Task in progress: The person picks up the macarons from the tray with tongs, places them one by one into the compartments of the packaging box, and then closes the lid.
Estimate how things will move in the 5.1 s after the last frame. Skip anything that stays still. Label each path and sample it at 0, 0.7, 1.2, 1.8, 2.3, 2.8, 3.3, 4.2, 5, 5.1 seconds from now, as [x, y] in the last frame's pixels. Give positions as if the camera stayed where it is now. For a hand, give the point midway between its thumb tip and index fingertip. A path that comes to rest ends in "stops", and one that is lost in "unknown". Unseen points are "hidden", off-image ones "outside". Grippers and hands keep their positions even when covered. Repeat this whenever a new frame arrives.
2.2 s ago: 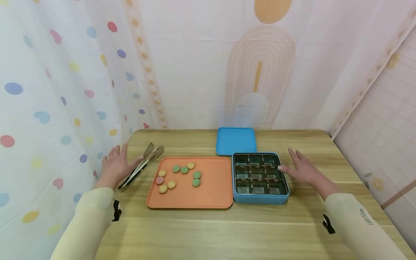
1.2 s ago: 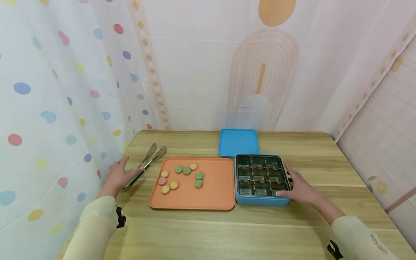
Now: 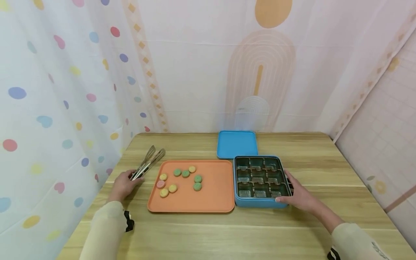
metal tongs: [145, 165] [141, 161] [138, 159] [146, 164] [160, 178] [168, 190] [172, 191] [174, 187] [202, 175] [208, 174]
green macaron: [198, 186] [198, 186] [198, 186] [198, 186] [198, 186] [198, 186] [198, 186] [194, 183] [225, 172] [230, 171]
left hand: [132, 175] [128, 173] [121, 168] [127, 173] [140, 186] [146, 196] [149, 198] [150, 196] [177, 183] [183, 182]

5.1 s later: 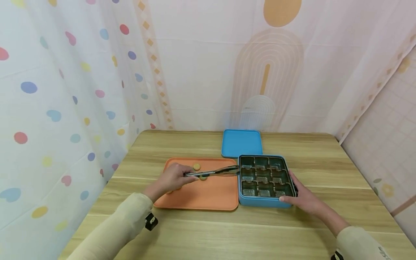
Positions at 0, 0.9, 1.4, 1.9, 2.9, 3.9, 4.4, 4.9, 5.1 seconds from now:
metal tongs: [213, 173] [226, 179] [221, 175] [209, 170] [179, 177] [180, 180] [181, 177] [194, 171] [202, 169]
green macaron: [235, 170] [248, 192] stops
green macaron: [203, 178] [203, 178] [203, 178] [203, 178] [203, 178] [198, 175] [200, 171] [214, 167] [223, 166]
left hand: [187, 180] [202, 184] [197, 180] [187, 175] [158, 183] [159, 187] [160, 184] [170, 179] [178, 177]

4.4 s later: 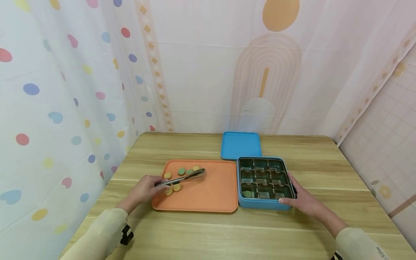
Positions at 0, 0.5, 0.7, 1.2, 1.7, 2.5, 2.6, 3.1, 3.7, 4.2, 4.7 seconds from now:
metal tongs: [181, 179] [194, 173] [202, 171] [224, 173] [241, 181] [228, 170] [223, 168] [193, 160] [159, 173] [153, 180] [157, 178]
green macaron: [200, 173] [214, 169] [223, 168] [246, 170] [263, 181] [264, 196] stops
left hand: [160, 186] [170, 181] [178, 179] [200, 178] [216, 184] [207, 175] [202, 172] [174, 167] [140, 181] [134, 186] [138, 184]

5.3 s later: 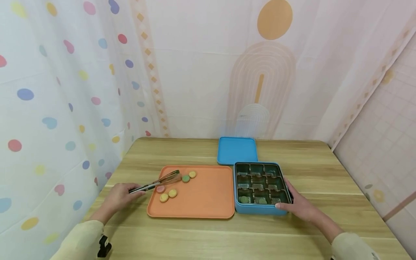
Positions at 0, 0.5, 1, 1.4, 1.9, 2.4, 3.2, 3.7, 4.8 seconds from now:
metal tongs: [155, 183] [155, 179] [170, 174] [183, 172] [203, 172] [231, 175] [255, 182] [244, 178] [172, 170]
green macaron: [177, 176] [176, 171] [191, 167] [204, 166] [224, 168] [254, 173] [277, 200] stops
left hand: [136, 191] [136, 187] [150, 182] [162, 180] [180, 179] [207, 180] [229, 186] [218, 184] [153, 177]

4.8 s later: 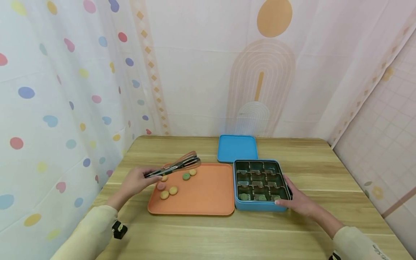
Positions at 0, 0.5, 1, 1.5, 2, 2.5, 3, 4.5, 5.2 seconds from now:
metal tongs: [172, 168] [161, 174] [160, 180] [163, 182] [163, 182] [166, 179] [178, 173] [223, 174] [207, 164]
green macaron: [187, 176] [187, 176] [187, 176] [187, 176] [184, 175] [186, 171] [198, 168] [244, 184] [244, 184]
left hand: [154, 175] [142, 181] [141, 187] [144, 189] [143, 191] [145, 187] [157, 181] [200, 178] [188, 168]

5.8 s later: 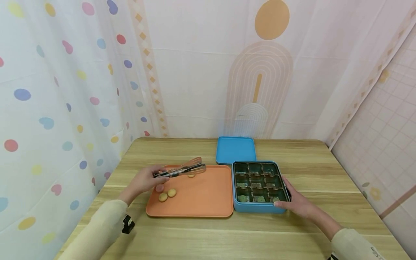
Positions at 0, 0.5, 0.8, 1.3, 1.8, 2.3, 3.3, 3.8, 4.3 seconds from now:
metal tongs: [179, 170] [168, 174] [169, 175] [170, 178] [171, 177] [174, 174] [198, 165] [223, 166] [236, 171]
yellow macaron: [191, 175] [191, 175] [191, 175] [191, 175] [190, 172] [193, 169] [219, 160] [242, 162] [257, 169]
left hand: [160, 175] [149, 180] [150, 181] [151, 183] [151, 184] [154, 182] [177, 172] [200, 171] [213, 176]

